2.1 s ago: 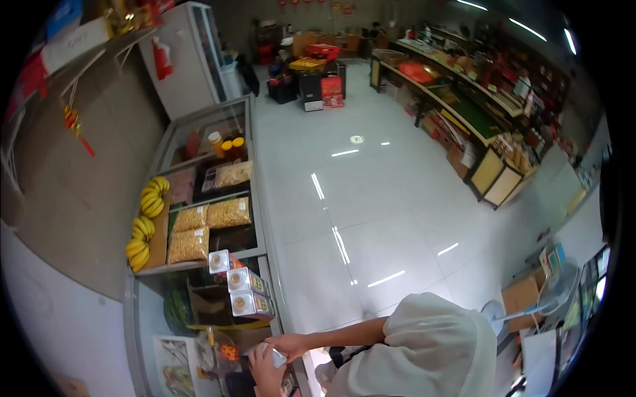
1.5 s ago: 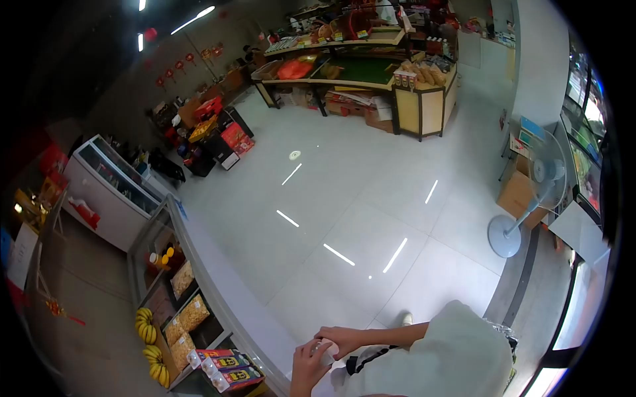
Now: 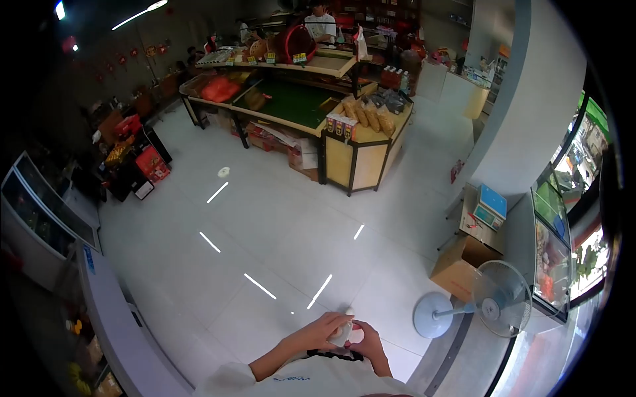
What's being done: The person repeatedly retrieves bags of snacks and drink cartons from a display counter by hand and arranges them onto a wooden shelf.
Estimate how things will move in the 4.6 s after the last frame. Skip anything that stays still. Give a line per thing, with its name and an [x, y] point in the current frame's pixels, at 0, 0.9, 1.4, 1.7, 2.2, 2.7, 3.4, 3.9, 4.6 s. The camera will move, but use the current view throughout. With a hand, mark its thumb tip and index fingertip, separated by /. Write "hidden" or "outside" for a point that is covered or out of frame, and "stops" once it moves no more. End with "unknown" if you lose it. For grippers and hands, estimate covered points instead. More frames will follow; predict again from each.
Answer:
dark blue drink carton with white top: [346, 333] [401, 222] [397, 169] [380, 136] [360, 122] [362, 112] [363, 115] [364, 117] [363, 124]
left hand: [339, 346]/[352, 319] [398, 222]/[410, 207] [393, 168]/[403, 157] [375, 136]/[383, 127] [357, 124]/[361, 112] [364, 113]/[364, 107] [366, 114]/[365, 110] [366, 117]/[366, 112] [365, 123]/[365, 118]
right hand: [345, 345]/[355, 323] [396, 232]/[402, 216] [393, 175]/[400, 170] [376, 143]/[381, 135] [357, 128]/[359, 122] [358, 115]/[363, 111] [360, 121]/[362, 117] [362, 124]/[363, 119] [362, 130]/[360, 126]

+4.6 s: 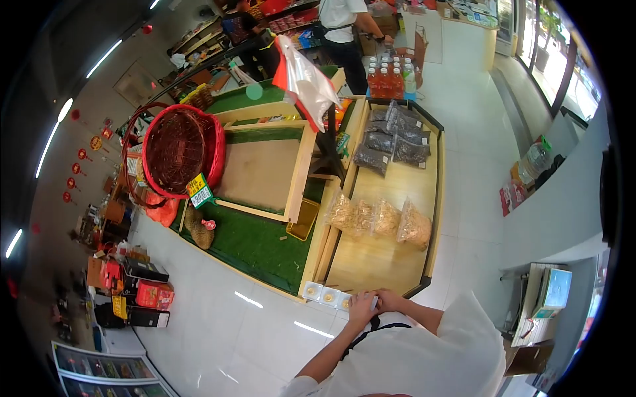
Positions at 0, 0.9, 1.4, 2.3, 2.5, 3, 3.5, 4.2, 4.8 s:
left hand: [377, 309]/[376, 295] [372, 316]/[371, 301] [377, 313]/[376, 297] [377, 316]/[371, 295] [366, 321]/[371, 297] [365, 319]/[373, 294] [359, 315]/[371, 294] [325, 348]/[309, 338] outside
right hand: [374, 314]/[370, 296] [368, 302]/[363, 296] [373, 301]/[372, 301] [375, 297]/[373, 303] [374, 299]/[372, 304] [376, 299]/[373, 305] [376, 298]/[373, 304] [395, 313]/[399, 315] [337, 372]/[338, 365]

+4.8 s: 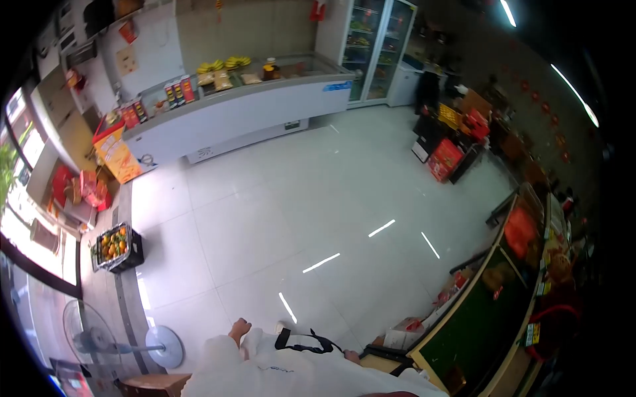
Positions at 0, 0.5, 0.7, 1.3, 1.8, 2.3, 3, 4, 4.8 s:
blue and red coconut drink carton: [140, 110] [140, 110] [140, 110] [140, 110] [140, 110] [140, 110] [140, 110] [140, 109] [158, 109]
left hand: [251, 325]/[245, 323] [237, 326]/[237, 329] [232, 308]/[231, 311] [216, 242]/[214, 244] [193, 226]/[193, 232] [171, 206]/[173, 209] [148, 173]/[149, 178] [140, 118]/[147, 115] [159, 111]/[165, 115]
right hand: [345, 351]/[347, 352] [318, 303]/[321, 304] [318, 297]/[321, 296] [287, 222]/[288, 226] [268, 216]/[272, 219] [221, 164]/[225, 168] [192, 141]/[194, 145] [135, 102]/[135, 95] [147, 107]/[157, 105]

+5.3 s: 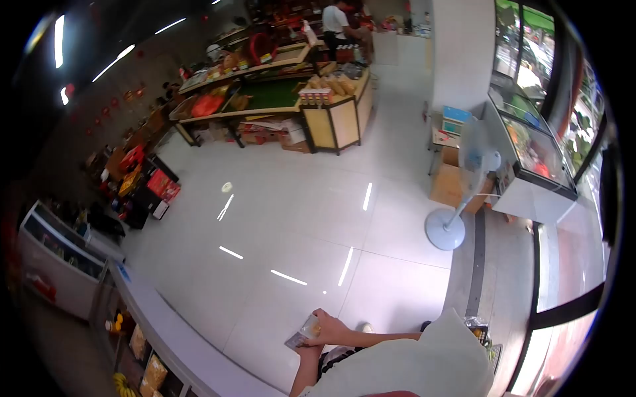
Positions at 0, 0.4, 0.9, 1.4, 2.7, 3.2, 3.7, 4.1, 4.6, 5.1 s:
blue and red coconut drink carton: [305, 332] [349, 286] [338, 219] [332, 190] [343, 107] [332, 87] [319, 78] [314, 76] [307, 85] [308, 89]
left hand: [292, 337]/[304, 324] [328, 290]/[350, 281] [320, 218]/[339, 208] [316, 192]/[335, 187] [334, 108]/[346, 103] [326, 83]/[331, 86] [317, 77]/[321, 77] [312, 77]/[315, 76] [312, 84]/[311, 86] [315, 87]/[311, 94]
right hand: [309, 343]/[316, 317] [359, 290]/[377, 277] [342, 220]/[361, 216] [335, 183]/[353, 182] [344, 100]/[356, 100] [340, 84]/[347, 85] [325, 72]/[330, 72] [317, 70]/[321, 69] [306, 81]/[307, 79] [307, 88]/[306, 86]

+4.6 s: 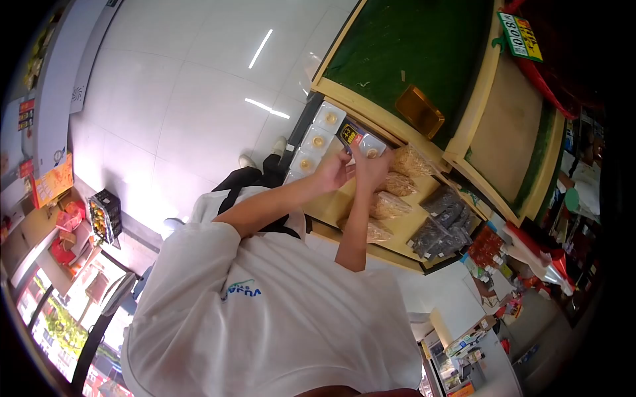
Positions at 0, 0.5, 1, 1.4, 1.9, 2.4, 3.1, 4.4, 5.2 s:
blue and red coconut drink carton: [361, 140] [358, 137] [352, 131] [351, 130] [351, 130] hidden hidden hidden hidden
left hand: [351, 157]/[358, 150] [348, 161]/[347, 140] [340, 165]/[345, 152] [260, 175]/[262, 171] [193, 183]/[197, 181] [149, 204]/[153, 201] [140, 227]/[145, 225] [49, 159]/[51, 156] [60, 170]/[64, 167]
right hand: [357, 146]/[384, 148] [345, 136]/[373, 136] [345, 137]/[362, 129] [336, 169]/[347, 163] [307, 162]/[318, 156] [204, 146]/[207, 130] [123, 123]/[127, 121] [50, 125]/[53, 122] [56, 106]/[59, 104]

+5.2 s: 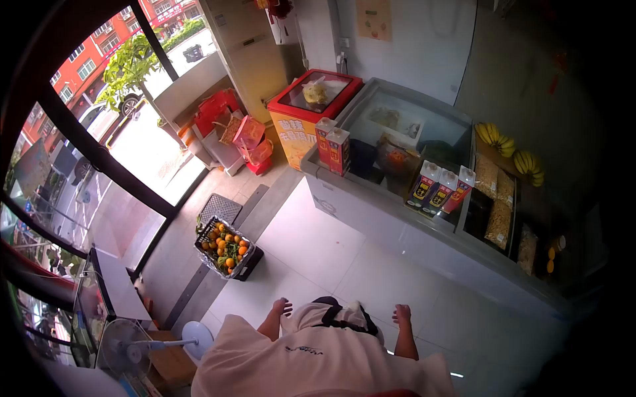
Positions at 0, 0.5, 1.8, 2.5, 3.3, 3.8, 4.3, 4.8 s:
red and blue coconut drink carton: [442, 192] [442, 192] [440, 220] [449, 239] [476, 388] [507, 383] outside outside
left hand: [286, 300]/[289, 301] [423, 228]/[429, 232] [424, 222]/[436, 219] [444, 242]/[452, 242] [482, 389]/[473, 384] [510, 382]/[500, 385] outside outside
right hand: [396, 306]/[398, 308] [443, 214]/[452, 204] [444, 231]/[449, 213] [463, 239]/[459, 233] [491, 372]/[481, 375] [514, 379]/[508, 378] outside outside

